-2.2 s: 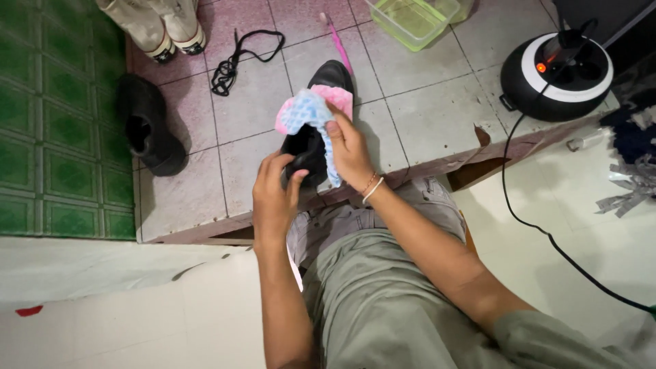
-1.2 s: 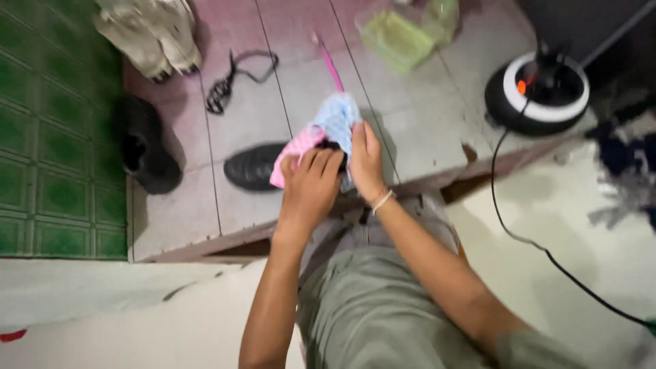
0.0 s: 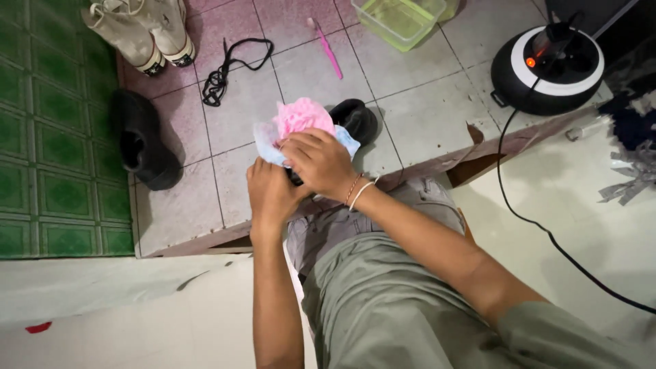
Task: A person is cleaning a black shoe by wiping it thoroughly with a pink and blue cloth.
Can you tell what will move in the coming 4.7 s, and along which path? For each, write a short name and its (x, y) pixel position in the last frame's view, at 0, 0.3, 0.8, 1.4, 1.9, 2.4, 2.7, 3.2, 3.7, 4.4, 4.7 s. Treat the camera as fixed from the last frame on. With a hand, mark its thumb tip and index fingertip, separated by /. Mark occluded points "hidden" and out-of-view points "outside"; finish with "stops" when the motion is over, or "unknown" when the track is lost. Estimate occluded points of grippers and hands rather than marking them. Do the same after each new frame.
black shoe: (343, 125) (312, 155) (315, 151) (318, 150) (318, 154) (313, 153) (295, 145) (310, 137) (316, 159) (321, 124) (314, 144)
pink patterned cloth: (304, 118) (338, 93) (303, 126) (338, 92) (421, 103) (419, 78) (420, 79) (313, 117) (319, 96) (295, 168) (373, 106)
blue patterned cloth: (273, 144) (295, 116) (324, 91) (378, 87) (425, 61) (383, 96) (406, 74) (300, 148) (301, 134) (285, 207) (381, 152)
left hand: (320, 186)/(287, 164) (320, 178)/(286, 146) (320, 179)/(285, 144) (318, 176)/(280, 144) (307, 184)/(287, 138) (296, 186)/(289, 137) (326, 167)/(314, 144) (305, 174)/(286, 187) (279, 170)/(291, 182) (273, 170)/(285, 180) (269, 167)/(287, 178)
right hand: (279, 159)/(281, 149) (317, 116)/(318, 111) (338, 77)/(338, 92) (381, 70)/(376, 77) (439, 42)/(437, 65) (413, 116)/(402, 93) (421, 98)/(429, 67) (325, 160)/(306, 141) (341, 120)/(313, 116) (321, 189)/(305, 198) (391, 116)/(374, 132)

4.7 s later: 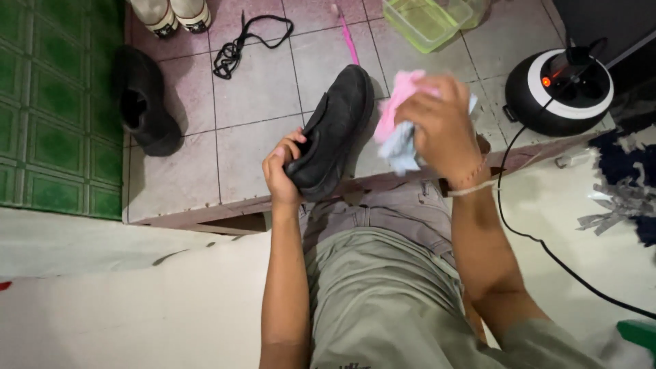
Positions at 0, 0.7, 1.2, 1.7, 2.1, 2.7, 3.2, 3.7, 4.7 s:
black shoe: (331, 131) (319, 145) (328, 141) (345, 130) (333, 132) (332, 141) (329, 144) (340, 140) (334, 147)
pink patterned cloth: (400, 100) (333, 94) (333, 100) (333, 126) (374, 93) (324, 121) (334, 102) (348, 79) (352, 103)
blue patterned cloth: (401, 148) (338, 147) (357, 128) (360, 160) (406, 99) (343, 161) (350, 140) (360, 121) (373, 138)
left hand: (282, 147)/(298, 162) (281, 149)/(297, 165) (281, 149)/(297, 165) (308, 154)/(316, 171) (285, 151)/(302, 166) (294, 153)/(300, 171) (295, 151)/(303, 172) (316, 154)/(319, 178) (337, 179)/(311, 178)
right hand: (416, 112)/(397, 127) (319, 184)/(334, 107) (362, 123)/(353, 105) (364, 158)/(344, 141) (402, 99)/(393, 88) (355, 166)/(327, 142) (363, 135)/(338, 120) (379, 124)/(352, 106) (374, 137)/(368, 106)

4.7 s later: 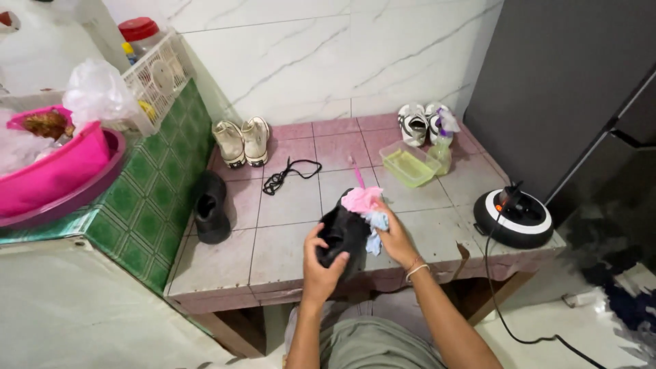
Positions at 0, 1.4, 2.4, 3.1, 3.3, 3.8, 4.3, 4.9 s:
black shoe: (345, 228) (359, 200) (344, 203) (344, 204) (345, 204) (349, 204) (350, 204) (353, 199)
pink patterned cloth: (361, 200) (373, 180) (370, 212) (365, 188) (365, 187) (364, 184) (379, 181) (401, 213)
blue patterned cloth: (376, 228) (383, 201) (396, 219) (365, 203) (364, 202) (382, 189) (402, 192) (401, 194)
left hand: (346, 253)/(326, 250) (348, 218)/(349, 203) (330, 217)/(321, 203) (332, 217)/(326, 205) (335, 218)/(328, 206) (339, 222)/(331, 208) stops
right hand: (377, 226)/(373, 203) (388, 207)/(387, 183) (402, 224)/(383, 208) (375, 213)/(370, 185) (377, 208)/(370, 186) (394, 193)/(384, 172) (401, 190)/(405, 179) (410, 189)/(413, 185)

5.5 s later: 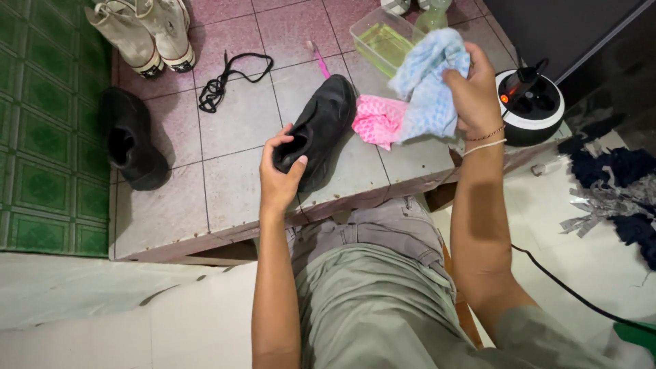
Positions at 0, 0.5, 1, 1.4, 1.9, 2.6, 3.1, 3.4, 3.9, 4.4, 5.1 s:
pink patterned cloth: (378, 120) (378, 120) (378, 120) (378, 120) (387, 117) (398, 113) (391, 115) (397, 115) (416, 113) (414, 124) (411, 133)
blue patterned cloth: (430, 85) (419, 116) (417, 119) (427, 128) (387, 132) (355, 125) (360, 136) (360, 140) (381, 106) (371, 138) (356, 136)
left hand: (301, 158)/(294, 142) (304, 156)/(290, 141) (291, 153)/(275, 140) (288, 157)/(282, 154) (387, 106)/(379, 108) (337, 95)/(340, 104) (362, 110)/(349, 101) (364, 121)/(351, 104) (420, 126)/(376, 74) (389, 109)/(371, 84) (352, 84)/(331, 74)
right hand: (447, 72)/(450, 47) (426, 115)/(445, 92) (440, 98)/(444, 85) (437, 105)/(452, 86) (395, 118)/(408, 64) (415, 95)/(405, 92) (391, 124)/(400, 83) (406, 125)/(432, 98) (414, 108)/(413, 96) (429, 109)/(425, 96) (458, 145)/(441, 139)

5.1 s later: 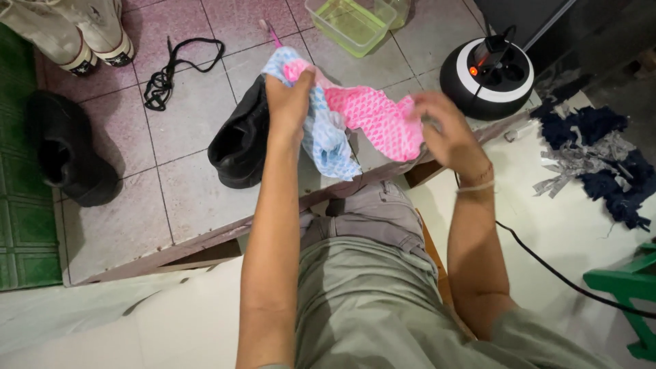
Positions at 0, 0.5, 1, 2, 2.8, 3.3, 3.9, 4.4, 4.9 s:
black shoe: (246, 135) (246, 135) (246, 135) (246, 135) (246, 135) (246, 135) (246, 135) (270, 116) (271, 127)
pink patterned cloth: (377, 118) (373, 112) (351, 83) (348, 90) (353, 90) (345, 95) (343, 142) (355, 53) (300, 146)
blue patterned cloth: (321, 125) (315, 109) (324, 140) (273, 16) (410, 59) (393, 74) (309, 139) (342, 29) (293, 117)
left hand: (309, 68)/(287, 58) (287, 51)/(298, 64) (317, 59)/(327, 40) (317, 32)/(304, 30) (357, 68)/(341, 43) (338, 87)/(330, 59) (317, 138)/(333, 145) (257, 137)/(243, 153) (235, 144)/(246, 143)
right hand: (427, 128)/(408, 122) (357, 77)/(349, 75) (344, 34)/(361, 49) (353, 97)/(344, 76) (373, 82)/(375, 45) (341, 118)/(339, 108) (345, 147)/(335, 118) (353, 74)/(371, 42) (310, 155)/(281, 139)

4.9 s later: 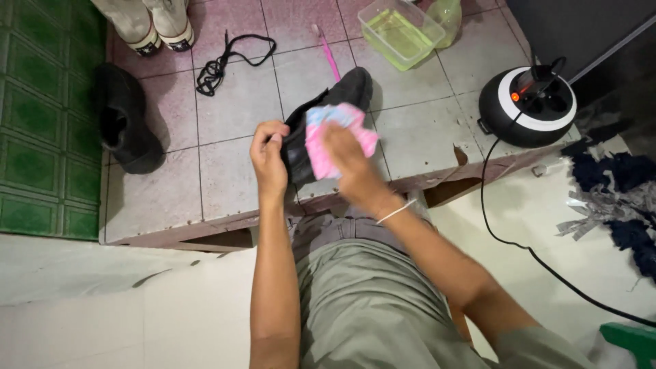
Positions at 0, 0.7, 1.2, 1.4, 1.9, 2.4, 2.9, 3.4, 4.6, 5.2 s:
black shoe: (316, 121) (324, 121) (323, 111) (327, 123) (324, 129) (291, 119) (290, 118) (290, 118) (320, 127) (323, 128)
pink patterned cloth: (336, 144) (305, 173) (323, 147) (318, 170) (357, 116) (379, 94) (374, 114) (373, 112) (360, 143) (370, 143)
blue patterned cloth: (334, 116) (288, 154) (312, 120) (302, 152) (356, 93) (378, 71) (364, 98) (361, 96) (347, 122) (359, 120)
left hand: (276, 134)/(286, 135) (264, 135)/(287, 132) (264, 137)/(288, 132) (264, 139)/(291, 133) (292, 141)/(300, 157) (284, 143)/(285, 155) (342, 157)/(345, 160) (219, 135)/(225, 123) (320, 140)/(308, 128) (321, 145)/(312, 132)
right hand: (344, 154)/(320, 135) (305, 190)/(282, 176) (317, 157)/(301, 140) (313, 187)/(293, 172) (367, 136)/(344, 105) (391, 118)/(383, 82) (386, 127)/(360, 103) (388, 129)/(361, 100) (359, 165)/(337, 143) (376, 147)/(351, 140)

